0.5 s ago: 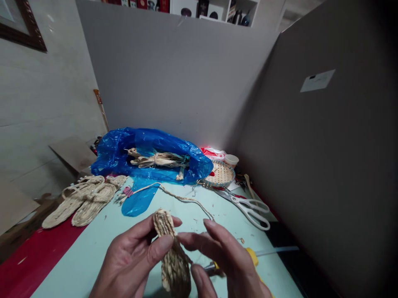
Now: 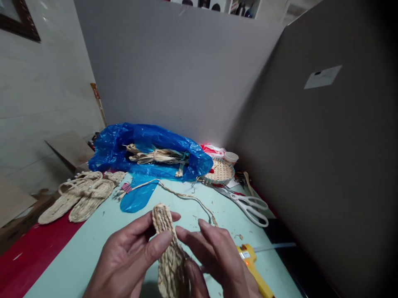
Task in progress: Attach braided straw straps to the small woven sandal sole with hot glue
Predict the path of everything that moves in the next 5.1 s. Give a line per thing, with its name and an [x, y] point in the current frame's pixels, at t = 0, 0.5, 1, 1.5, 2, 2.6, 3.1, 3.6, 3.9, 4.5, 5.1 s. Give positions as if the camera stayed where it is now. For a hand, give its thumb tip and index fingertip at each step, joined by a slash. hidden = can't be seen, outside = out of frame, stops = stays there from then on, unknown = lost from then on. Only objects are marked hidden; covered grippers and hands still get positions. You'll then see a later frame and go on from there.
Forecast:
small woven straw sandal sole: [171, 254] [171, 256] [166, 255] [162, 240] [156, 235] [153, 230] [162, 249] [164, 261] [165, 258] [171, 266] [179, 235]

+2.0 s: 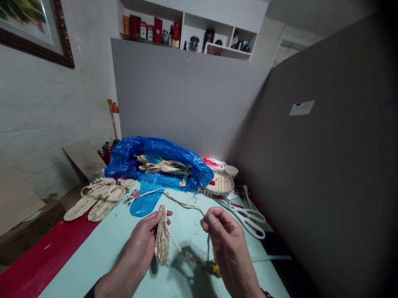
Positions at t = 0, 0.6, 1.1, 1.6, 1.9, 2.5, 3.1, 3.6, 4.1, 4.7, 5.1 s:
small woven straw sandal sole: [162, 236] [159, 233] [168, 245] [170, 255] [170, 254] [176, 260] [183, 233] [182, 235] [183, 242] [182, 246] [180, 245]
left hand: [165, 212]/[170, 212] [163, 206]/[165, 204] [180, 215]/[183, 223] [181, 218]/[187, 223] [182, 218]/[182, 215] [187, 225]/[186, 216] [193, 235]/[186, 238] [187, 233]/[181, 236] [197, 241]/[191, 244] [198, 241]/[190, 251] [193, 240]/[184, 253]
right hand: [208, 213]/[208, 223] [224, 205]/[222, 218] [211, 208]/[209, 215] [211, 206]/[207, 215] [204, 214]/[205, 217] [187, 228]/[190, 235] [187, 229]/[196, 232] [186, 228]/[191, 235] [194, 220]/[197, 239] [192, 220]/[199, 244] [219, 203]/[212, 209]

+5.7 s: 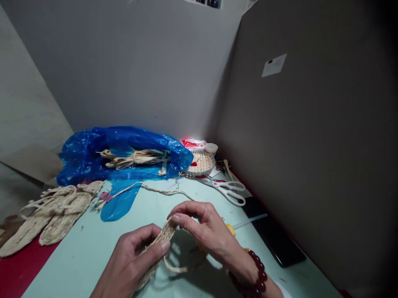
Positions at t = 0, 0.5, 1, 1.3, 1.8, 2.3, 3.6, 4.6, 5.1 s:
small woven straw sandal sole: [158, 246] [155, 246] [157, 248] [158, 248] [152, 252] [152, 252] hidden [113, 169] [132, 199]
long braided straw strand with pink clip: [171, 193] [171, 193] [171, 193] [171, 193] [171, 193] [171, 193] hidden [180, 180] [185, 189]
left hand: [170, 236]/[163, 254] [168, 234]/[162, 249] [170, 237]/[163, 252] [171, 235]/[165, 251] [169, 230]/[167, 238] [160, 223]/[163, 245] unknown
right hand: [171, 216]/[168, 225] [181, 200]/[171, 208] [167, 221]/[173, 239] [187, 193]/[182, 195] [183, 198]/[193, 224] [184, 206]/[176, 218] [193, 203]/[193, 194] outside unknown

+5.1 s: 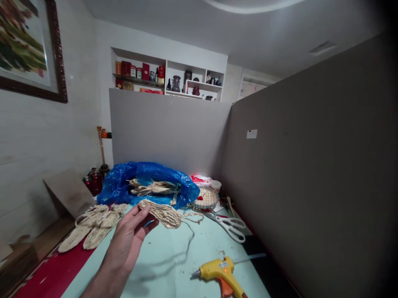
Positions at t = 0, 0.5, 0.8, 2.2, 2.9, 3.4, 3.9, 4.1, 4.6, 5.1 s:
small woven straw sandal sole: [160, 214] [159, 214] [171, 221] [178, 243] [180, 242] [177, 255] [184, 255] [187, 258] [186, 268] [184, 265]
long braided straw strand with pink clip: [193, 215] [191, 207] [191, 210] [194, 209] [193, 208] [201, 214] [206, 215] [206, 214] [210, 224] [206, 224]
left hand: [152, 205]/[149, 204] [151, 210]/[143, 209] [162, 217]/[158, 220] [178, 238]/[181, 238] [176, 242]/[183, 229] [175, 249]/[177, 244] [177, 254]/[183, 245] [181, 255]/[191, 247] [183, 254]/[183, 263] [182, 253]/[189, 259]

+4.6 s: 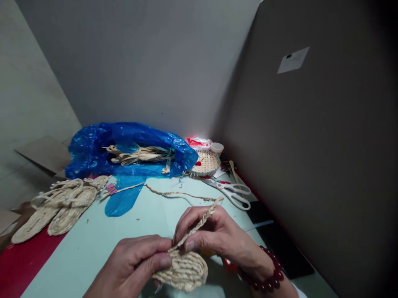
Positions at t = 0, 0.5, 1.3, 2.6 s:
small woven straw sandal sole: [179, 270] [176, 260] [172, 251] [171, 223]
long braided straw strand with pink clip: [213, 204] [208, 202] [217, 157] [177, 128]
left hand: [174, 252]/[175, 259] [173, 245]/[184, 248] [169, 236]/[176, 244] [150, 208]/[150, 218]
right hand: [180, 250]/[180, 241] [184, 220]/[188, 236] [224, 166]/[222, 177] [183, 215]/[183, 225]

